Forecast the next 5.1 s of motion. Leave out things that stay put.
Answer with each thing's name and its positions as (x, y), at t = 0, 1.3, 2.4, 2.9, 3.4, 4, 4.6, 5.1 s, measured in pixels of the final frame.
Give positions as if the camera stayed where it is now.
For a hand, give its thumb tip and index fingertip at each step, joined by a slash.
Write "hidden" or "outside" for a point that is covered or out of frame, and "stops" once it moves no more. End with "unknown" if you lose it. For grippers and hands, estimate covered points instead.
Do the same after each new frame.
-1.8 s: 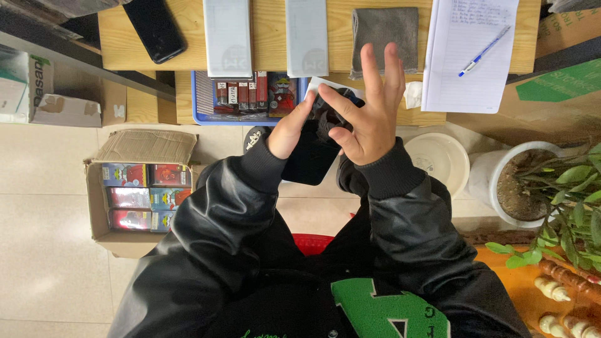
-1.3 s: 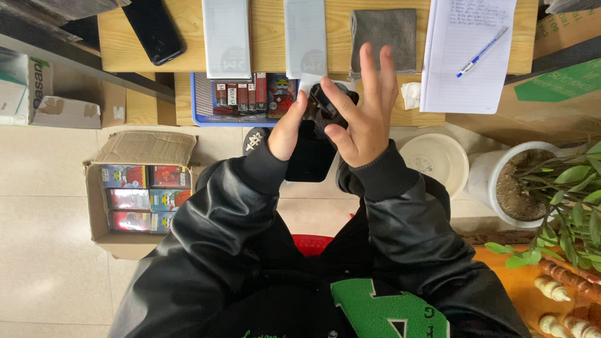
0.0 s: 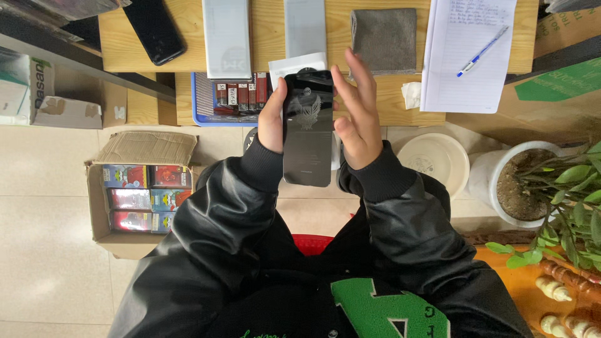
black glass screen protector: (308, 128) (256, 91) (276, 89) (271, 90) (289, 99) (312, 109) (331, 126) (358, 117)
white paper sleeve: (293, 71) (250, 77) (285, 137) (285, 137) (289, 136) (297, 120) (316, 126) (306, 113)
left hand: (282, 83)/(327, 87) (209, 64)/(257, 45) (230, 69)/(252, 40) (227, 70)/(252, 43) (246, 76)/(263, 49) (300, 88)/(311, 52) (343, 126)/(340, 76) (327, 105)/(312, 62)
right hand: (341, 124)/(334, 74) (324, 164)/(298, 130) (314, 173)/(298, 137) (325, 173)/(313, 133) (313, 193)/(296, 158) (326, 153)/(304, 129) (345, 111)/(350, 69) (393, 85)/(376, 59)

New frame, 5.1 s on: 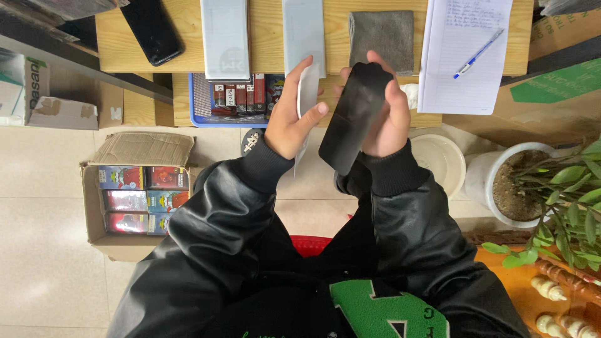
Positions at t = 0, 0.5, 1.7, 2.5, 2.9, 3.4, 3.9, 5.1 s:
black glass screen protector: (356, 118) (357, 127) (354, 126) (355, 124) (348, 119) (338, 107) (323, 119) (322, 133)
white paper sleeve: (304, 115) (311, 123) (312, 123) (311, 124) (310, 119) (323, 116) (309, 154) (304, 158)
left hand: (325, 106)/(310, 63) (326, 112)/(326, 74) (326, 109)/(338, 95) (324, 107)/(333, 93) (324, 106)/(326, 81) (346, 134)/(338, 81) (299, 108)/(339, 104) (291, 114)/(323, 116)
right hand: (391, 86)/(373, 61) (399, 103)/(355, 68) (396, 89)/(352, 70) (396, 97)/(352, 74) (382, 109)/(361, 68) (344, 112)/(356, 69) (361, 106)/(360, 79) (362, 120)/(366, 95)

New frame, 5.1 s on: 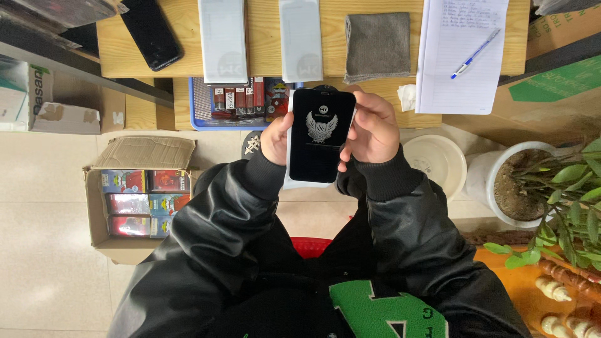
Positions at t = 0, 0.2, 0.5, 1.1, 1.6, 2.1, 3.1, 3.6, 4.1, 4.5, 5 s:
black glass screen protector: (319, 134) (319, 133) (320, 131) (319, 127) (319, 131) (321, 130) (329, 125) (367, 109) (357, 121) (353, 120) (393, 86)
white paper sleeve: (302, 160) (303, 160) (303, 159) (303, 160) (295, 144) (297, 144) (315, 125) (317, 119) (319, 123) (316, 128) (316, 112)
left hand: (289, 117)/(320, 118) (293, 116)/(326, 117) (293, 110)/(342, 114) (292, 103)/(341, 109) (302, 108)/(345, 121) (293, 100)/(345, 124) (348, 125)/(326, 74) (313, 105)/(320, 113) (321, 114)/(324, 105) (328, 118)/(327, 98) (321, 110)/(324, 110)
right hand: (358, 122)/(361, 97) (359, 119)/(362, 94) (357, 114)/(359, 89) (353, 113)/(355, 83) (345, 125)/(352, 84) (352, 119)/(357, 86) (341, 99)/(346, 76) (401, 82)/(392, 56) (372, 101)/(384, 54) (369, 104)/(384, 54) (459, 79)/(442, 49)

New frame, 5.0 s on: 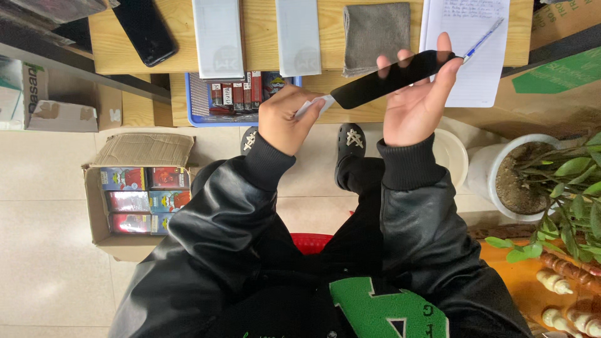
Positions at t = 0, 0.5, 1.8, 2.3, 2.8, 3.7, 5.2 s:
black glass screen protector: (393, 80) (386, 79) (362, 91) hidden hidden hidden hidden
white paper sleeve: (314, 107) (312, 109) (321, 115) (314, 128) (318, 127) (283, 101) (332, 116)
left hand: (319, 105)/(322, 105) (319, 106)/(323, 99) (329, 116)/(333, 108) (329, 100)/(326, 113) (334, 112)/(328, 102) (262, 62)/(269, 70) (321, 102)/(315, 118)
right hand: (461, 72)/(443, 40) (443, 63)/(428, 48) (394, 84)/(415, 48) (319, 119)/(317, 89) (332, 112)/(331, 90) (295, 155)/(302, 165) (370, 72)/(367, 99)

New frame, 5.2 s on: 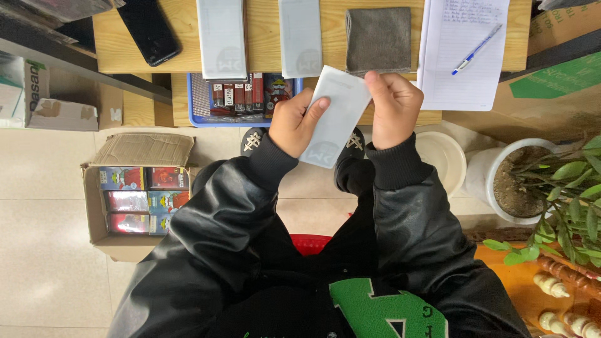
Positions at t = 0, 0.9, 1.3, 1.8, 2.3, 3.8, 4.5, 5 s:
white paper sleeve: (334, 116) (243, 38) (221, 32) (220, 27) (221, 32) stops
white paper sleeve: (300, 36) (300, 36) (300, 36) (300, 36) (300, 36) (312, 70) (304, 111) (308, 105)
left hand: (323, 103)/(317, 119) (233, 55)/(237, 55) (223, 56)/(214, 38) (245, 61)/(213, 37) (268, 61)/(258, 45) (268, 71)/(307, 62) (261, 79)/(335, 88) (265, 79)/(338, 96)
right hand: (371, 75)/(369, 101) (320, 111)/(324, 124) (309, 124)/(308, 128) (304, 130)/(304, 128) (306, 128)/(309, 129) (324, 99)/(318, 108) (303, 166)/(304, 164) (301, 157)/(306, 152)

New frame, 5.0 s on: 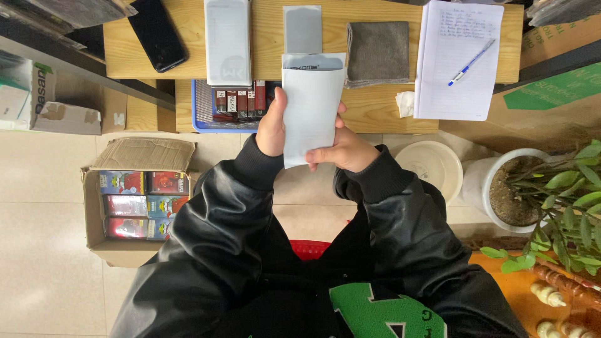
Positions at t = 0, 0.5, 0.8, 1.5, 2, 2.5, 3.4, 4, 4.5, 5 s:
white paper sleeve: (312, 111) (305, 110) (307, 115) (313, 117) (310, 110) (330, 134) (340, 147) (342, 149) (346, 153) (350, 165)
black glass screen protector: hidden hidden hidden (316, 66) (315, 54) (356, 88) (364, 104) (368, 109) (384, 104) (410, 100)
left hand: (272, 85)/(341, 103) (269, 83)/(337, 96) (269, 87)/(337, 98) (284, 85)/(348, 110) (285, 86)/(345, 110) (319, 114)/(359, 124) (329, 119)/(369, 137) (334, 124)/(372, 141) (337, 132)/(375, 144) (343, 139)/(383, 159)
right hand: (304, 161)/(308, 156) (298, 156)/(298, 158) (300, 161)/(301, 161) (300, 162)/(305, 164) (303, 157)/(303, 143) (378, 92)/(367, 88) (365, 106)/(369, 112) (366, 108)/(371, 115) (415, 79)/(399, 74) (477, 71)/(431, 46)

